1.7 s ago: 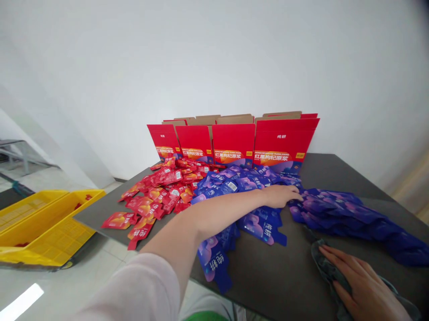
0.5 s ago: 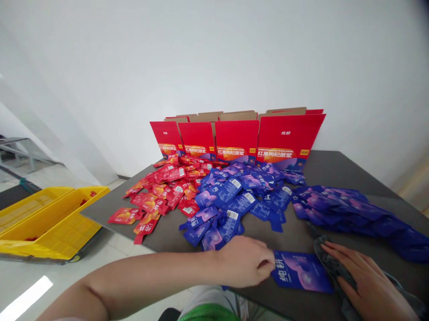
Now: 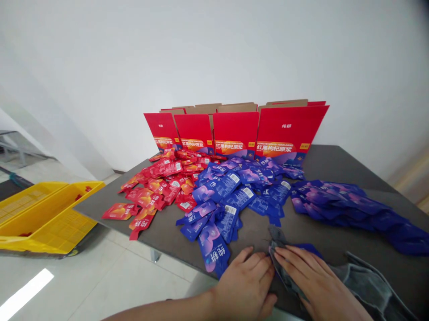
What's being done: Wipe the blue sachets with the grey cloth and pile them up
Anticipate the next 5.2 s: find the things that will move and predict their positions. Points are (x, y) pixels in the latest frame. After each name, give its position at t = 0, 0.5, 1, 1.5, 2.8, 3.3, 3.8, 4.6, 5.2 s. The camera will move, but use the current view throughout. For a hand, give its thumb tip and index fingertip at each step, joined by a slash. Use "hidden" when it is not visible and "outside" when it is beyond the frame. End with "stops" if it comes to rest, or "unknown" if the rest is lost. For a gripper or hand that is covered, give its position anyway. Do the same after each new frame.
grey cloth: (295, 269) (317, 264) (321, 262) (315, 264) hidden hidden hidden (334, 261) (336, 264)
blue sachet: (302, 261) (292, 264) (293, 264) (291, 264) (296, 250) (334, 189) (330, 190) hidden hidden
blue sachet: (280, 192) (280, 192) (280, 192) (280, 192) (280, 192) (280, 194) (280, 196) (292, 249) (294, 254)
left hand: (279, 303)/(276, 270) (283, 303)/(280, 272) (278, 300)/(278, 274) (277, 299)/(278, 274) (306, 260)/(303, 250) (317, 182)/(332, 187) (295, 191)/(290, 188) outside/(310, 257) (306, 278)/(290, 228)
right hand: (306, 285)/(274, 259) (330, 277)/(298, 250) (331, 276)/(304, 253) (330, 282)/(299, 258) unknown

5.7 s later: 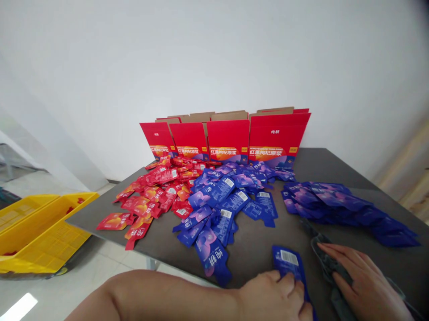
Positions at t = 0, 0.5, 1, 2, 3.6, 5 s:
grey cloth: (331, 266) (332, 265) (288, 267) (304, 252) hidden (319, 258)
blue sachet: (290, 269) (291, 246) (293, 248) (284, 258) (314, 187) hidden
left hand: (310, 319)/(309, 301) (277, 243)/(265, 236) (279, 313)/(272, 276) (270, 284)/(276, 269) (305, 185)/(308, 187) (273, 280)/(277, 268)
right hand: (333, 268)/(318, 247) (335, 264)/(322, 244) (292, 278)/(267, 255) (311, 262)/(291, 243) unknown

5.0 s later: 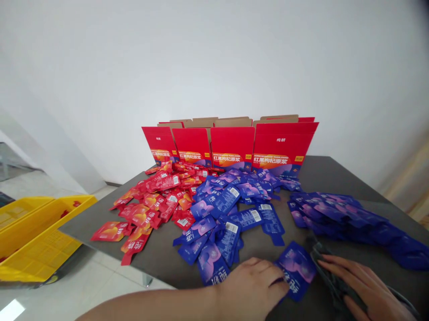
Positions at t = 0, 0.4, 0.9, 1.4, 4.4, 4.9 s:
grey cloth: (331, 278) (303, 268) (281, 270) (323, 260) (290, 280) (303, 277)
blue sachet: (296, 269) (288, 275) (297, 263) (294, 271) (294, 265) (294, 267)
left hand: (284, 305)/(287, 290) outside/(286, 311) (287, 317)/(286, 312) (288, 316)/(287, 310) (283, 320)/(279, 299) (283, 311)/(284, 294)
right hand: (342, 287)/(318, 262) (321, 286)/(287, 263) (307, 290)/(276, 275) (335, 270)/(309, 248) (310, 284)/(280, 264) unknown

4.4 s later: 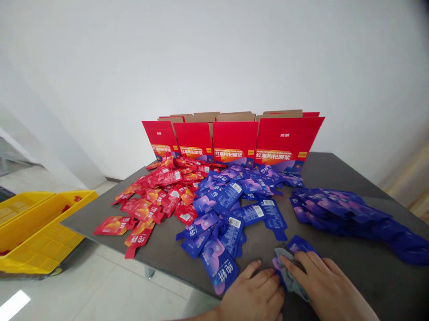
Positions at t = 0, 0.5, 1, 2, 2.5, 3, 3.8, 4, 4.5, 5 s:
grey cloth: (293, 275) (306, 272) (318, 269) (343, 261) (343, 265) (342, 263) (335, 261) (320, 262) (298, 250) (290, 250)
blue sachet: (297, 260) (297, 262) (297, 264) (312, 241) (345, 204) hidden hidden hidden hidden hidden
blue sachet: (273, 216) (273, 216) (273, 216) (273, 216) (276, 218) (279, 220) (293, 263) (290, 264) (288, 264) (286, 264)
left hand: (286, 313)/(281, 292) (286, 304)/(287, 287) (286, 309)/(286, 288) (302, 239)/(305, 235) (336, 198)/(354, 205) (272, 215)/(285, 216) (278, 292)/(283, 280) outside/(292, 302) (292, 314)/(290, 304) (290, 311)/(290, 302)

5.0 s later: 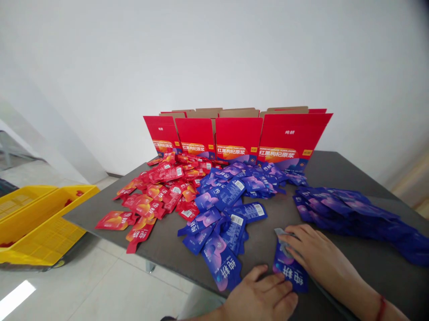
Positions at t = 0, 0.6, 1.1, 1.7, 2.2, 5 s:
grey cloth: (292, 248) (306, 277) (301, 254) (334, 256) (330, 257) hidden
blue sachet: (290, 263) (289, 259) (290, 260) (290, 261) (305, 219) hidden
blue sachet: (253, 212) (253, 212) (253, 212) (253, 212) (253, 212) (311, 274)
left hand: (291, 309)/(292, 300) (293, 312)/(295, 300) (295, 313)/(298, 298) (309, 320)/(295, 274) (293, 221)/(296, 218) (298, 286)/(291, 282)
right hand: (290, 245)/(279, 238) (317, 282)/(297, 276) (298, 247)/(290, 237) (328, 247)/(321, 240) (333, 258)/(324, 247) unknown

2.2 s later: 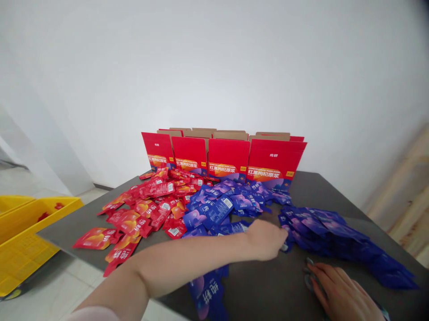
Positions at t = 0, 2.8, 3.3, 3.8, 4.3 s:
grey cloth: (315, 281) hidden (347, 305) (331, 299) (313, 291)
blue sachet: (237, 229) (291, 297) (300, 300) (293, 280) (286, 293)
left hand: (278, 241)/(281, 238) (283, 313)/(276, 310) (282, 300)/(281, 287) (278, 307)/(280, 285) (276, 310)/(285, 285)

